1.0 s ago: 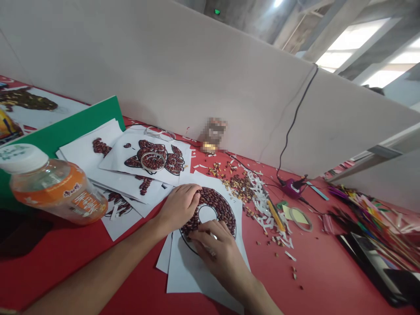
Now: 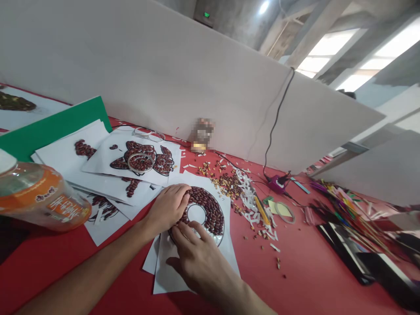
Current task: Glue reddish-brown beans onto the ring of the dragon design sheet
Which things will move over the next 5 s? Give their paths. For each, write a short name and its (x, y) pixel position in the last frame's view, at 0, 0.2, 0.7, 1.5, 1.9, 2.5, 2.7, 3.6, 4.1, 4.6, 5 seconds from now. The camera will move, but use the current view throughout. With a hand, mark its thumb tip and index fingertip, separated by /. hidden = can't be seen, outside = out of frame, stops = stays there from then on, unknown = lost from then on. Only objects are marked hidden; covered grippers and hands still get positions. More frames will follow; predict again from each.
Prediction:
left hand: (188, 193)/(193, 189) (187, 194)/(193, 189) (186, 194)/(193, 192) (185, 192)/(192, 190) (178, 185)/(179, 193) (177, 184)/(179, 197) (175, 179)/(181, 185) (175, 180)/(180, 170) (176, 180)/(180, 174) stops
right hand: (167, 259)/(169, 246) (201, 219)/(195, 213) (224, 182)/(220, 182) (229, 186)/(229, 187) (242, 194)/(248, 205) (247, 192)/(240, 197) (244, 196)/(239, 194) (225, 202)/(221, 193) (208, 193)/(201, 180) (216, 168)/(206, 167) (202, 170)/(194, 167)

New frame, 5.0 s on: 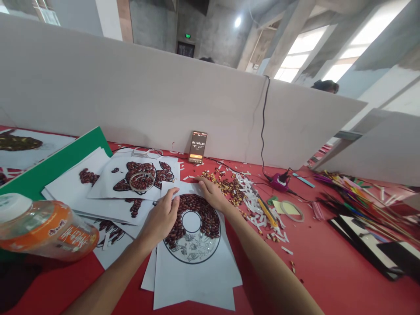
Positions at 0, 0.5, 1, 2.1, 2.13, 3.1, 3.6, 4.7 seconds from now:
left hand: (177, 196)/(180, 190) (174, 194)/(176, 186) (169, 192)/(168, 179) (171, 191)/(170, 179) (171, 191)/(170, 179) (168, 190)/(167, 178) (174, 195)/(175, 183) (181, 203)/(183, 189)
right hand: (199, 181)/(192, 179) (217, 197)/(210, 190) (213, 202)/(212, 189) (215, 202)/(216, 203) (217, 204)/(216, 204) (209, 189)/(210, 186) (218, 200)/(219, 199) (210, 210)/(211, 196)

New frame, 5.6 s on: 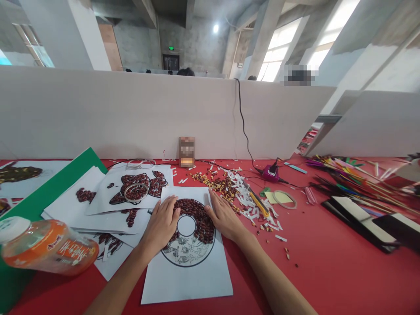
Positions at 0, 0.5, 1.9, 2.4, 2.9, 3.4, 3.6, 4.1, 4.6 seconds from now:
reddish-brown bean: hidden hidden hidden hidden (194, 223) (172, 249) (171, 249) (169, 249) hidden
left hand: (177, 209)/(179, 198) (181, 208)/(182, 197) (180, 210)/(183, 201) (173, 204)/(179, 200) (167, 200)/(174, 200) stops
right hand: (206, 207)/(208, 189) (212, 202)/(211, 188) (224, 171)/(227, 173) (215, 175)/(217, 172) (199, 222)/(195, 220) (178, 246)/(171, 250) (175, 247)/(171, 253) (175, 246)/(172, 251) (181, 255)/(170, 246)

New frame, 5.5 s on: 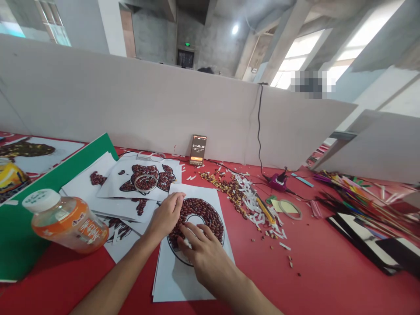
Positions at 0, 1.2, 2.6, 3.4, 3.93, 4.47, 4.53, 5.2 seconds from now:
left hand: (181, 196)/(187, 197) (183, 197)/(188, 198) (181, 197)/(187, 198) (182, 197)/(188, 198) (183, 198)/(188, 199) (183, 199)/(187, 199) (183, 198)/(187, 199) (169, 215)/(179, 210)
right hand: (187, 252)/(177, 239) (222, 173)/(216, 173) (186, 241)/(189, 246) (188, 249)/(183, 243) (187, 250)/(185, 245) (234, 201)/(231, 202) (233, 200)/(231, 202) (226, 205)/(221, 207)

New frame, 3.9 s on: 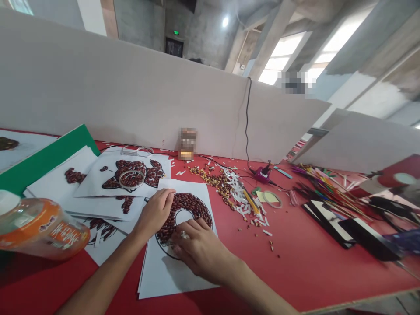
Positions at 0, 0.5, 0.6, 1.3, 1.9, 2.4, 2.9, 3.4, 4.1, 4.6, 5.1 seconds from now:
reddish-brown bean: hidden hidden hidden hidden hidden (211, 199) (187, 223) (178, 230) hidden hidden hidden
left hand: (172, 194)/(177, 194) (172, 194)/(177, 194) (172, 194)/(177, 194) (158, 212)/(168, 205) unknown
right hand: (177, 245)/(175, 240) (222, 194)/(220, 194) (221, 193)/(219, 194) (215, 198)/(210, 200) (215, 199)/(210, 201) (213, 198)/(211, 200) (191, 223)/(188, 224) (181, 230)/(178, 232) (181, 239)/(175, 234) (180, 243)/(177, 236) (176, 247)/(177, 235)

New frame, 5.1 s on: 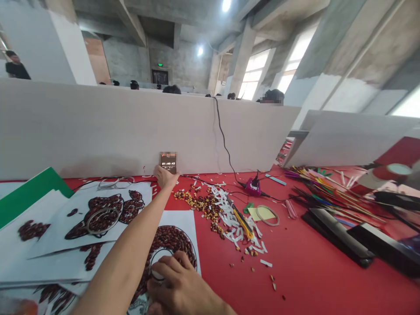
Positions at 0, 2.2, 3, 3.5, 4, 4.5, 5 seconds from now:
smartphone with timer display: (168, 165) outside outside outside stops
orange drink bottle with white cap: hidden (42, 262) (39, 271) (41, 268) stops
reddish-brown bean: hidden hidden hidden hidden hidden (181, 192) (163, 275)
left hand: (179, 173)/(161, 165) outside outside (155, 236)/(166, 226) (156, 239)/(166, 226) (146, 232)/(157, 227) (145, 233)/(156, 232)
right hand: (145, 310)/(149, 289) (12, 313)/(44, 259) (42, 303)/(77, 234) (216, 212)/(213, 208) (192, 195)/(187, 195) (182, 194)/(182, 194) (166, 274)/(161, 277)

